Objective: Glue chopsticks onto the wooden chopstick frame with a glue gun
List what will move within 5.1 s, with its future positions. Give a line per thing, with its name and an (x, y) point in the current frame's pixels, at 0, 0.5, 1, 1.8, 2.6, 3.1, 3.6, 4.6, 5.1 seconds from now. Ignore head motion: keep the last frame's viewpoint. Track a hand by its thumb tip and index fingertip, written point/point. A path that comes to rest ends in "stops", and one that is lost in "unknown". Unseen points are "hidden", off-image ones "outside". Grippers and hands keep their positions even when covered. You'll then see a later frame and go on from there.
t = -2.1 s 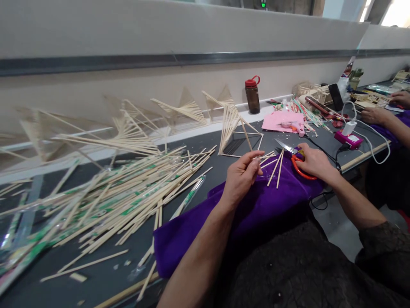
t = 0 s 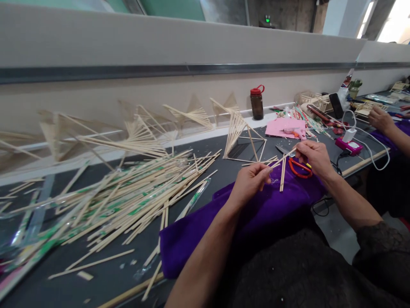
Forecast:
wooden chopstick: (282, 159) (283, 160) (275, 162) (266, 187) (270, 192) (270, 186) (271, 187) (271, 190) (271, 195)
left hand: (273, 169)/(271, 177) (274, 168)/(266, 180) (269, 163)/(273, 165) (275, 172)/(276, 177) (281, 178)/(279, 186) (279, 171)/(272, 176) (280, 173)/(279, 180) (278, 174)/(284, 182) (280, 177)/(279, 196)
right hand: (294, 145)/(296, 155) (296, 145)/(296, 154) (286, 167)/(281, 167) (277, 161)/(274, 162) (276, 168)/(272, 173) (279, 161)/(280, 166) (271, 167)/(267, 168) (275, 163)/(269, 167) (275, 167)/(273, 174)

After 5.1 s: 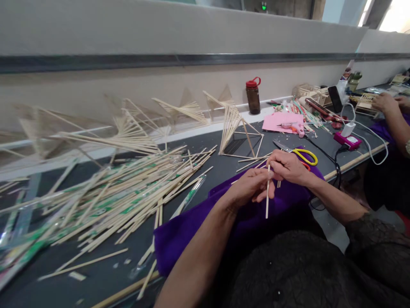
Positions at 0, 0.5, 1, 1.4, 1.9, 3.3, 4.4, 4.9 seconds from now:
wooden chopstick: (268, 192) (258, 170) (243, 113) (240, 107) (235, 120) (233, 127) (232, 130) (232, 131)
left hand: (277, 173)/(276, 192) (255, 152)/(260, 158) (234, 131)/(245, 137) (222, 146)/(230, 145) (225, 148)/(230, 145) (224, 141)/(230, 143) (225, 140)/(228, 148) (224, 140)/(229, 148)
right hand: (271, 163)/(270, 170) (273, 157)/(263, 148) (250, 115)/(242, 115) (238, 95)/(245, 99) (233, 111)/(240, 115) (232, 118)/(237, 123) (238, 116)/(242, 120) (240, 118)/(240, 121)

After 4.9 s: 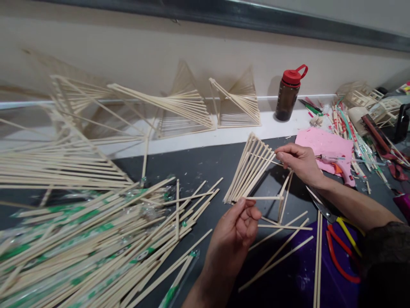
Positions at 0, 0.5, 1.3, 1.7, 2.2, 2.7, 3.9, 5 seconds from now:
wooden chopstick: (260, 174) (260, 174) (260, 176) (257, 177) (291, 183) (292, 238) (288, 234) (282, 230)
left hand: (248, 198)/(252, 206) (249, 198)/(253, 206) (249, 198)/(254, 206) (233, 197)/(238, 202) (243, 237)/(241, 250) (306, 248)/(299, 250) (303, 243)/(295, 243) (297, 240)/(291, 228)
right hand: (277, 155)/(274, 155) (277, 155)/(274, 155) (275, 158)/(273, 156) (276, 165)/(278, 163) (334, 166)/(333, 163) (334, 199)/(330, 197) (344, 168)/(347, 177) (349, 191)/(337, 175)

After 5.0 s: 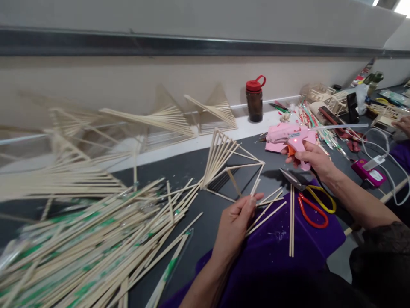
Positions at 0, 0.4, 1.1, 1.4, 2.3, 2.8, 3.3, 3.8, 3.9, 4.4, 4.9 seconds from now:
wooden chopstick: (252, 197) (240, 201) (242, 205) (243, 205) (248, 209) (248, 209) (247, 209) (247, 209) (248, 209) (246, 209) (244, 210)
pink glue gun: (290, 139) (286, 159) (287, 170) (288, 170) (288, 171) (287, 171) (287, 174) (287, 174) (286, 177) (288, 172) (284, 172)
left hand: (258, 196)/(263, 198) (244, 195)/(252, 199) (243, 196)/(254, 203) (245, 195)/(255, 201) (249, 197)/(260, 203) (249, 198)/(259, 204) (249, 198)/(260, 204) (249, 198)/(260, 203) (251, 198)/(261, 204) (249, 198)/(259, 203) (246, 199)/(257, 204)
right hand: (293, 156)/(288, 149) (292, 168)/(285, 173) (290, 183)/(291, 193) (291, 185)/(291, 192) (289, 186)/(294, 197) (289, 186)/(292, 196) (289, 187)/(289, 194) (290, 188)/(289, 193) (290, 192)/(290, 196) (291, 188)/(290, 195) (288, 187)/(286, 192)

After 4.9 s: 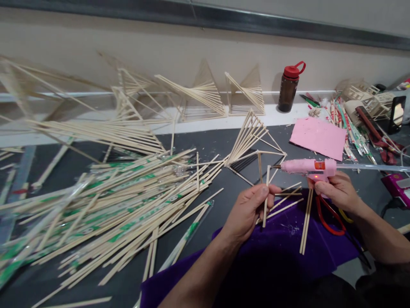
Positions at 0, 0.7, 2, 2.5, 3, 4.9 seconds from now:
wooden chopstick: (266, 196) (232, 174) (233, 174) (234, 174) (232, 173) (242, 181)
pink glue gun: (311, 169) (314, 183) (308, 188) (306, 188) hidden hidden
left hand: (270, 185)/(278, 193) (236, 169)/(239, 167) (237, 168)/(239, 165) (238, 168)/(240, 166) (232, 167)/(236, 165) (247, 173)/(249, 172)
right hand: (314, 184)/(309, 189) (316, 203)/(309, 202) (310, 205)/(307, 208) (310, 206)/(307, 206) unknown

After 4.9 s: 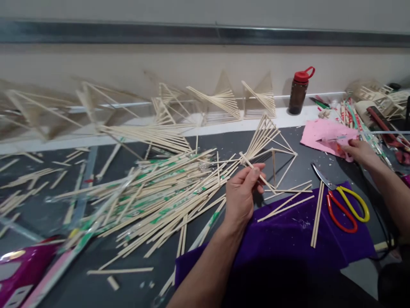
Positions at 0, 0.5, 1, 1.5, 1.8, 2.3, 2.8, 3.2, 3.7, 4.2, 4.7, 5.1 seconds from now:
wooden chopstick: (258, 174) (268, 174) (276, 147) (264, 146) (265, 151) (264, 153) (264, 154) (263, 154) (263, 155) (263, 155) (262, 148) (264, 145)
left hand: (262, 166)/(264, 167) (275, 167)/(275, 170) (286, 163)/(281, 157) (248, 167)/(253, 172) (248, 160)/(257, 163) (248, 157)/(256, 163) (249, 155)/(256, 163) (251, 155)/(256, 163) (252, 154)/(256, 163) (252, 153)/(255, 164) (253, 154)/(252, 165) (252, 158)/(251, 165)

